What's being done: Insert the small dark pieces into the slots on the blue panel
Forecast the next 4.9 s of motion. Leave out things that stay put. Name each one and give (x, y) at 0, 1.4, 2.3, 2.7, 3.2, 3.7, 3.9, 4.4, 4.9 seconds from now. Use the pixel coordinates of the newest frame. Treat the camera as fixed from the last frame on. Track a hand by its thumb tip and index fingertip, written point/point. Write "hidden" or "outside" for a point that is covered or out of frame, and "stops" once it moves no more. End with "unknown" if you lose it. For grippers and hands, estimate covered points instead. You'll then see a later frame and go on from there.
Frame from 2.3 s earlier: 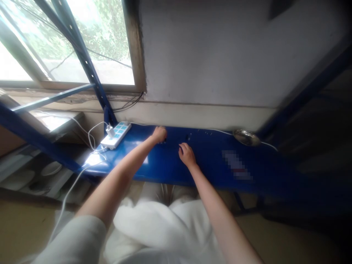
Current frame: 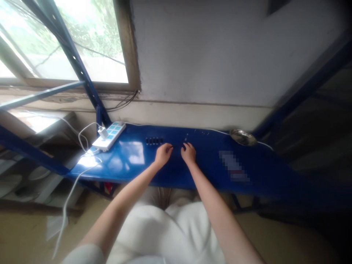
small dark piece with metal tip: (172, 147) (165, 147) (167, 148) (169, 147) (170, 147) (171, 149) (171, 150) (172, 150) (166, 141)
left hand: (172, 148)/(172, 147) (161, 149)/(162, 147) (164, 150)/(164, 142) (166, 151)/(166, 141) (167, 152)/(170, 144) (168, 151)/(169, 149) (169, 152)/(169, 149) (170, 152)/(169, 148) (160, 147)/(161, 148)
right hand: (183, 148)/(182, 144) (172, 151)/(168, 150) (172, 151)/(169, 151) (173, 150)/(170, 148) (174, 150)/(170, 148) (173, 152)/(171, 153) (173, 153)/(171, 153) (173, 150)/(172, 148) (167, 144)/(167, 144)

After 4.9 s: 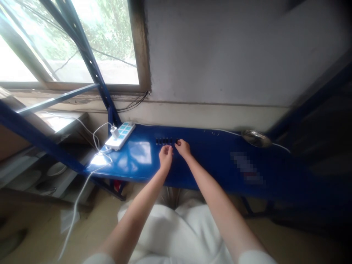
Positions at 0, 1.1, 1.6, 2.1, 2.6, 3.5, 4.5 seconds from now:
small dark piece with metal tip: (176, 142) (175, 142) (175, 142) (175, 142) (175, 142) (175, 142) (180, 152)
left hand: (171, 147)/(171, 148) (171, 147)/(172, 151) (172, 149)/(173, 153) (172, 149)/(173, 153) (172, 149)/(173, 153) (172, 149)/(173, 153) (177, 150)/(177, 149)
right hand: (176, 144)/(176, 144) (187, 146)/(186, 145) (189, 148)/(188, 149) (189, 148)/(187, 150) (181, 151)/(180, 149) (175, 144)/(175, 144) (185, 148)/(182, 152)

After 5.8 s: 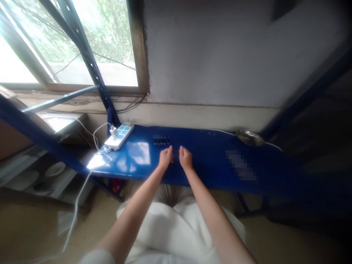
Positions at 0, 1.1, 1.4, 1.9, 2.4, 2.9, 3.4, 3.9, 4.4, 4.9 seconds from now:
small dark piece with metal tip: (176, 150) (182, 145) (174, 149) (173, 149) (173, 150) (190, 135) stops
left hand: (172, 147)/(172, 156) (173, 148)/(172, 150) (173, 148)/(173, 149) (172, 148)/(172, 149) (170, 147)/(171, 149) (172, 149)/(172, 149) (172, 149)/(173, 150) (172, 150)/(173, 150) (172, 149)/(172, 150) (168, 148)/(169, 149)
right hand: (182, 148)/(179, 153) (186, 146)/(184, 150) (177, 149)/(177, 151) (174, 152)/(173, 153) (175, 150)/(176, 151) (188, 138)/(189, 139) (188, 138)/(189, 139) (190, 139)/(189, 138) (193, 141)/(192, 140) (170, 145)/(171, 139)

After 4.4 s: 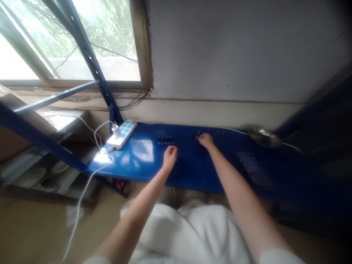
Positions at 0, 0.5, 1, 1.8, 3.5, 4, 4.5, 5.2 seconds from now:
small dark piece with metal tip: (173, 139) (173, 139) (174, 139) (181, 148) (177, 149) (176, 149) (178, 151) (195, 136)
right hand: (199, 140)/(198, 139) (175, 144)/(176, 138) (173, 142)/(172, 141) (185, 149)/(180, 144) (180, 150)/(179, 151) (178, 152)/(176, 152) (179, 151)/(178, 150) (195, 140)/(195, 140)

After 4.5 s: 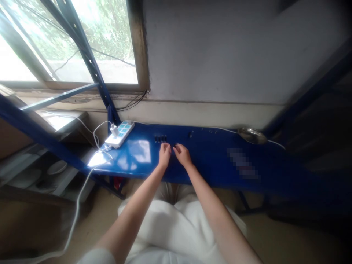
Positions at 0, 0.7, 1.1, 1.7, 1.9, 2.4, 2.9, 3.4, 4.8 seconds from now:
small dark piece with metal tip: (174, 148) (189, 135) stops
right hand: (175, 148)/(174, 148) (189, 139)/(190, 139) (188, 139)/(188, 139) (190, 139)/(190, 139) (192, 140)/(191, 139) (191, 139)/(191, 139) (191, 140)/(191, 139) (192, 140)/(192, 140) (191, 145)/(188, 142)

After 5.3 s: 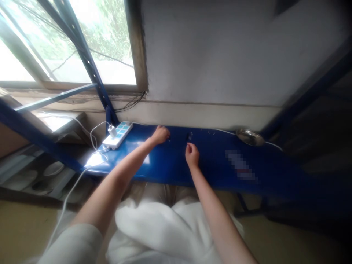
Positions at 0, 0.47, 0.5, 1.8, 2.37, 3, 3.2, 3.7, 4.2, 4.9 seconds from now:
small dark piece with metal tip: (169, 137) (178, 145) (178, 146) (175, 148) (176, 149) (188, 139) stops
small dark piece with metal tip: (152, 139) (152, 139) (152, 139) (152, 139) (152, 139) (152, 139) (152, 139) (152, 139) (151, 143) (150, 146)
left hand: (168, 138)/(170, 138) (179, 146)/(179, 144) (178, 146)/(178, 145) (174, 147)/(174, 147) (174, 147)/(175, 147) (175, 148)/(175, 150) (174, 148)/(174, 150) (174, 148)/(174, 150) (159, 146)/(160, 147) (148, 148)/(148, 148)
right hand: (188, 146)/(186, 144) (185, 146)/(182, 149) (185, 146)/(182, 149) (178, 150)/(176, 152) (177, 151)/(176, 153) (188, 142)/(188, 143) (187, 142)/(186, 143) (190, 143)/(189, 144) (189, 144)/(190, 145) (182, 147)/(182, 148)

